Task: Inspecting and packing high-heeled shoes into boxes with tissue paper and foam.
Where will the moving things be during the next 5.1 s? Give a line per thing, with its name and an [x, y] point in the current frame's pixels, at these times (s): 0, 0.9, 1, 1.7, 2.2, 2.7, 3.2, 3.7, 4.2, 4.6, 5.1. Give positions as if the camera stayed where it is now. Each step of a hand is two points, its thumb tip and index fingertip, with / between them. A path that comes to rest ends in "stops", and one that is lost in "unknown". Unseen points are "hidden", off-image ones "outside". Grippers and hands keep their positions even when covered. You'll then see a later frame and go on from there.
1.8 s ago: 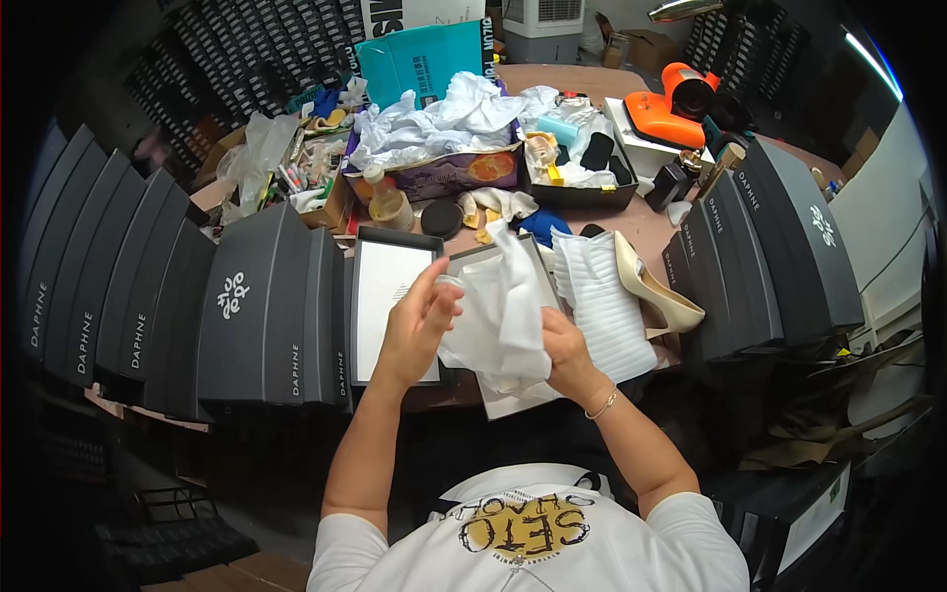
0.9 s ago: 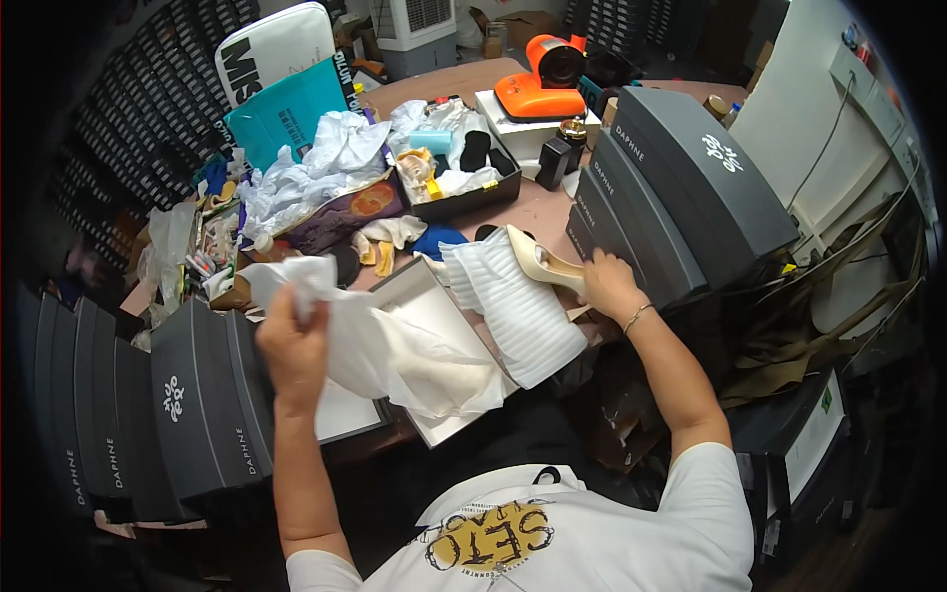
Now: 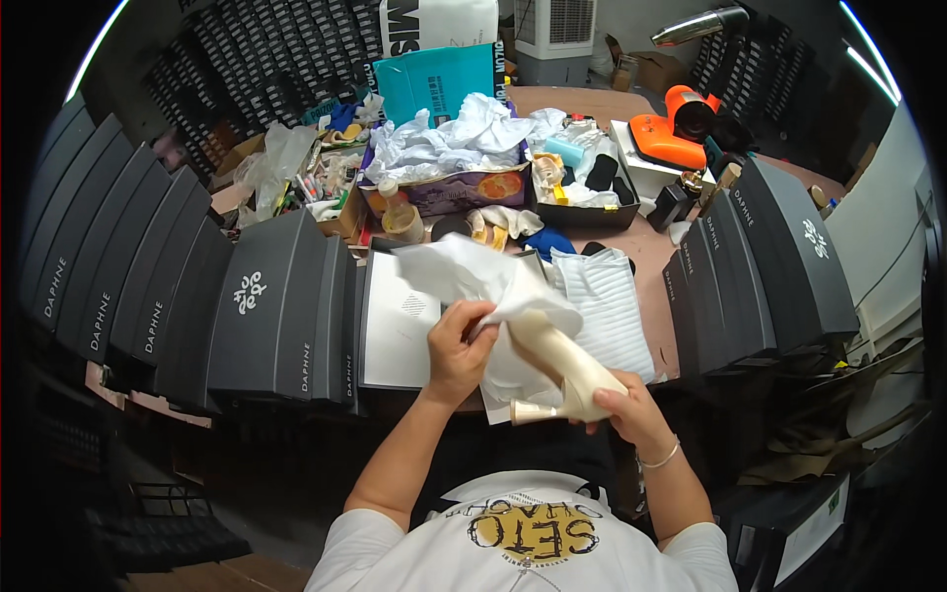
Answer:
cream high-heeled shoe in white bag: hidden hidden hidden hidden [511, 347] [400, 327] [410, 330] stops
cream high-heeled shoe: [565, 363] [536, 341] [522, 321] [549, 320] [656, 301] [639, 299] stops
white translucent shoe bag: [476, 278] [472, 303] [509, 310] [546, 334] [658, 308] [637, 320] stops
ribbed white foam sheet: [604, 308] [604, 308] [604, 308] [604, 308] [604, 308] [604, 308] [604, 308] [604, 308] [604, 308] [588, 282] [613, 298]
small paper tags and packets: hidden hidden hidden hidden hidden [490, 301] [468, 307] [467, 311] [559, 291] [571, 315] [662, 271]
left hand: [483, 314]/[479, 303] [513, 360]/[519, 338] [537, 381]/[552, 356] [578, 428]/[592, 410] [507, 364]/[521, 351] [395, 339]/[409, 329] [461, 405]/[468, 377] [480, 414]/[484, 392] [493, 356]/[495, 337] [543, 322]/[541, 297] [572, 282]/[532, 251]
right hand: [605, 398]/[576, 386] [595, 356]/[555, 353] [567, 360]/[539, 344] [555, 381]/[558, 348] [647, 352]/[649, 339] [561, 346]/[555, 329] [470, 322]/[475, 296] [471, 328]/[467, 297] [544, 305]/[551, 293] [567, 320]/[570, 314] [642, 281]/[639, 269]

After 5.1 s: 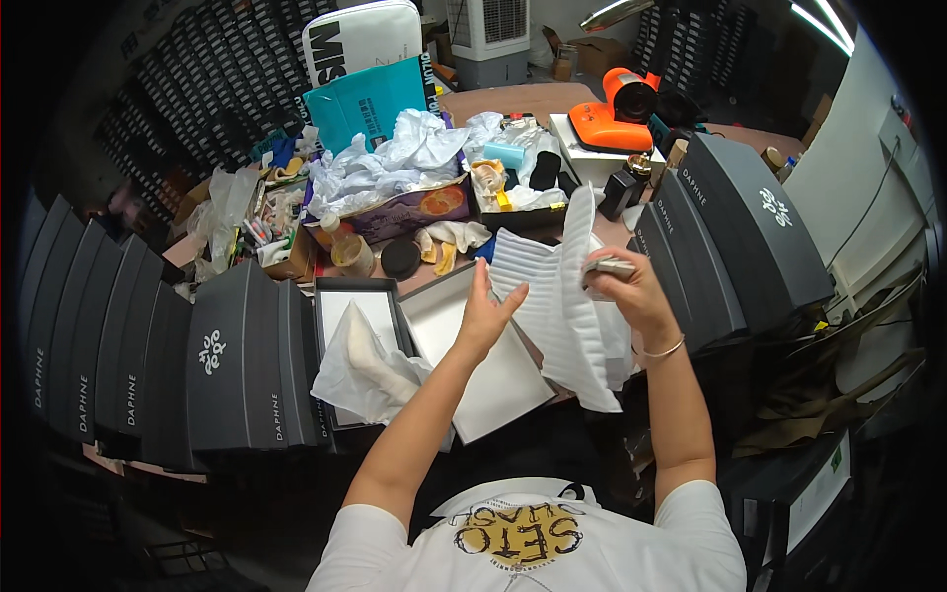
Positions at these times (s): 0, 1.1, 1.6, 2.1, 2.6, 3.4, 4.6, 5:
cream high-heeled shoe in white bag: [373, 366] [373, 366] [373, 366] [373, 366] [373, 366] [358, 345] [486, 385] hidden
ribbed white foam sheet: [562, 303] [426, 318] [435, 347] [439, 351] [456, 344] [496, 328] [506, 322] [500, 331]
small paper tags and packets: [610, 268] [567, 266] [491, 376] [595, 252] [456, 363] hidden hidden hidden
left hand: [523, 289]/[480, 262] [335, 388]/[334, 372] [427, 397]/[397, 374] [420, 400]/[389, 382] [398, 382]/[349, 358] [451, 407]/[456, 401] [469, 372]/[450, 350] [501, 369]/[481, 351]
right hand: [592, 280]/[587, 268] [548, 288]/[545, 283] [486, 380]/[486, 371] [585, 265]/[589, 249] [461, 376]/[451, 339] [351, 337]/[358, 326] [534, 338]/[553, 294] [594, 351]/[584, 317]

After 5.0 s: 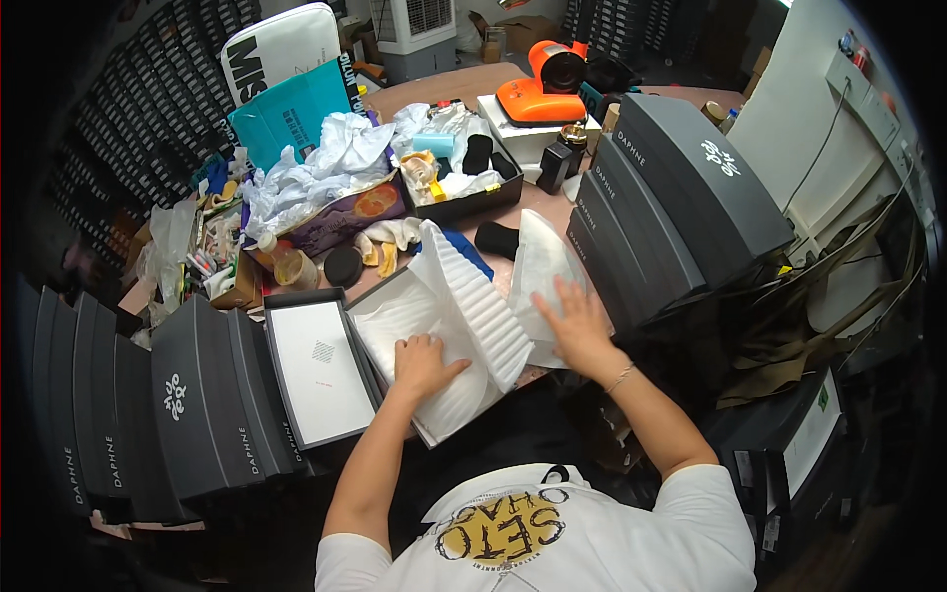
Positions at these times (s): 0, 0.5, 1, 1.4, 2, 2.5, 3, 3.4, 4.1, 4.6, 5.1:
cream high-heeled shoe: [545, 269] [548, 250] [431, 308] [405, 393] [431, 327] hidden hidden hidden hidden hidden hidden
white translucent shoe bag: [545, 284] [546, 251] [431, 318] [411, 388] [424, 330] hidden hidden hidden hidden hidden hidden
ribbed white foam sheet: [451, 326] [446, 320] [478, 316] [478, 316] [466, 306] [402, 326] [417, 332] hidden hidden hidden hidden
grey shoebox base with white interior: [422, 355] [422, 355] [422, 355] [422, 355] [422, 355] [422, 355] [422, 355] [455, 400] [433, 392] [696, 184] [709, 177]
grey DAPHNE shoebox lid: [321, 370] [321, 370] [321, 370] [321, 370] [321, 370] [321, 370] [328, 359] [423, 311] [412, 357] [709, 123] [722, 131]
left hand: [462, 362]/[439, 346] [533, 334]/[530, 327] [403, 352]/[450, 330] [389, 428]/[357, 380] [428, 345]/[415, 330] [457, 412]/[424, 373] [469, 412]/[453, 393] [415, 436]/[410, 422] [375, 379]/[394, 369] [696, 194]/[664, 168] [322, 358]/[324, 321]
right hand: [552, 329]/[536, 297] [584, 193]/[569, 180] [429, 464]/[420, 461] [510, 416]/[462, 397] [494, 399]/[481, 386] [407, 366]/[387, 341] [280, 382]/[290, 381] [462, 290]/[461, 270] [456, 351]/[458, 321] [778, 128]/[764, 126] [709, 206]/[703, 140]

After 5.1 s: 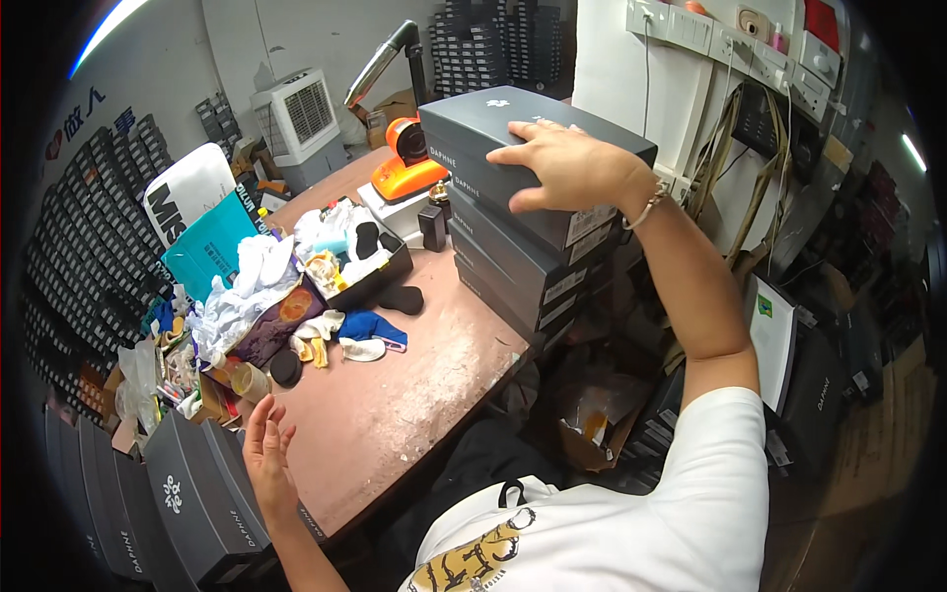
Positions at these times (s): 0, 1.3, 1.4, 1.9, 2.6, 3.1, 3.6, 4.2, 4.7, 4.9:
narrow grey shoebox base: hidden [279, 502] [287, 507] [404, 439] [356, 408] stops
grey shoebox lid with large white logo: [189, 496] [222, 462] [227, 461] [349, 392] [215, 493] stops
green pointed shoe: hidden hidden hidden hidden hidden [356, 372] [340, 370] [394, 311] [416, 338] [416, 338]
crumpled white tissue bag: hidden hidden hidden hidden [357, 412] [362, 418] [355, 420] [357, 441] [272, 431] [261, 407]
white foam strip: hidden hidden hidden hidden hidden hidden hidden [335, 388] [397, 347] [385, 353]
left hand: [272, 423]/[269, 398] [218, 507]/[217, 517] [230, 505]/[226, 511] [328, 432]/[345, 430] [300, 479]/[273, 451] [400, 430]/[391, 427] [403, 435]/[396, 433] [314, 427]/[320, 431] [321, 451]/[310, 452] [340, 452]/[326, 449]
right hand: [518, 201]/[502, 152] [256, 451]/[256, 443] [264, 447]/[259, 438] [403, 370]/[397, 386] [395, 431]/[390, 428] [382, 380]/[367, 367] [365, 373]/[354, 353] [396, 286]/[387, 266] [382, 433]/[362, 392] [382, 447]/[378, 432]

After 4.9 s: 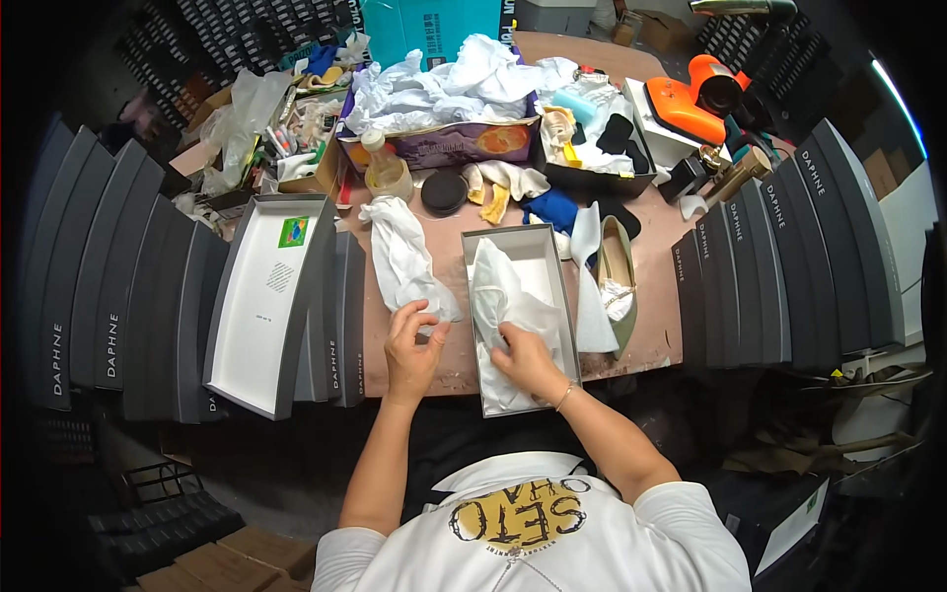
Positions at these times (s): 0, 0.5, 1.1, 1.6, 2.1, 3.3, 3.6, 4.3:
green pointed shoe: [511, 318] [415, 325] [434, 357] [430, 357] [431, 365] [451, 385] [462, 380] [487, 386]
white tissue shoe bag: [513, 318] [427, 321] [456, 357] [454, 363] [443, 365] [396, 252] stops
white paper stuffing wad: hidden hidden hidden hidden [544, 337] [511, 331] [464, 372] [497, 373]
left hand: [451, 331]/[435, 315] [322, 309]/[355, 285] [347, 332]/[379, 310] [348, 335]/[379, 311] [359, 343]/[387, 316] [402, 364]/[456, 354] [450, 367]/[460, 346] [507, 418]/[466, 366]
right hand: [494, 351]/[499, 331] [529, 356]/[523, 330] [538, 342]/[540, 350] [561, 424]/[552, 418] [502, 435]/[487, 414] [509, 344]/[507, 322] [475, 405]/[457, 368] [491, 382]/[474, 342]

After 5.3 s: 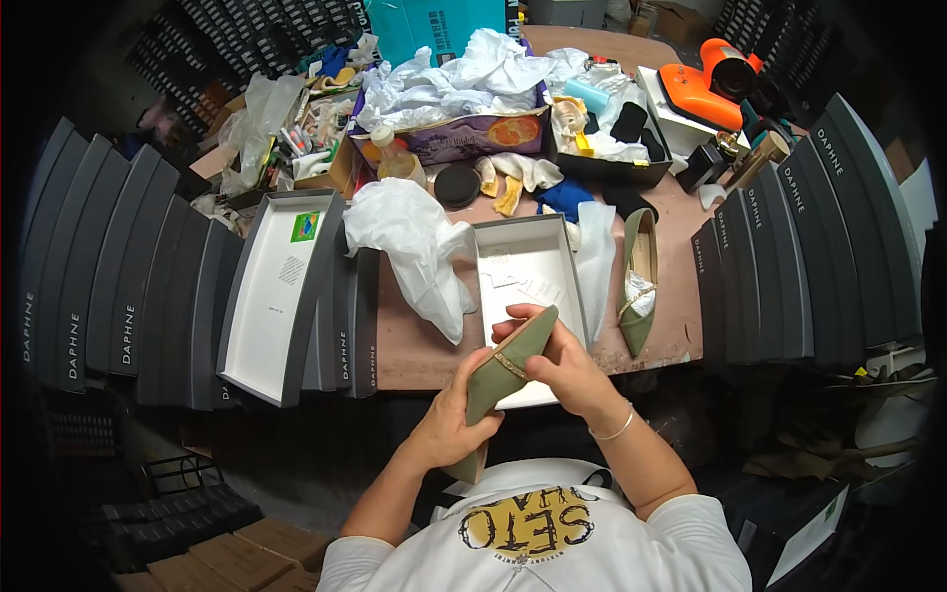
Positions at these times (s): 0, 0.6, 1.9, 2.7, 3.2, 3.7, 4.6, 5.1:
narrow grey shoebox base: [528, 296] [528, 296] [528, 296] [535, 280] [533, 272] [527, 292] stops
green pointed shoe: [638, 281] [638, 281] [638, 281] [638, 281] [638, 281] [638, 281] [471, 386] [488, 396]
green pointed shoe: [500, 382] [470, 419] [460, 396] [412, 421] [406, 376] [448, 286] [428, 277] [428, 277]
white paper stuffing wad: hidden [492, 416] [483, 394] [398, 391] [391, 340] [403, 314] [425, 269] [425, 269]
white paper stuffing wad: [639, 293] [639, 293] [639, 293] [639, 293] [639, 293] [639, 293] [468, 346] [503, 395]
left hand: [495, 418]/[486, 348] [472, 434]/[468, 377] [474, 422]/[460, 376] [420, 403]/[417, 360] [410, 346]/[411, 318] [467, 286]/[457, 253] [425, 366]/[476, 349] [427, 371]/[492, 347]
right hand: [519, 366]/[511, 310] [513, 398]/[498, 359] [524, 392]/[517, 363] [550, 321]/[574, 314] [546, 301]/[571, 296] [653, 275]/[662, 264] [473, 378]/[471, 365] [523, 414]/[516, 402]

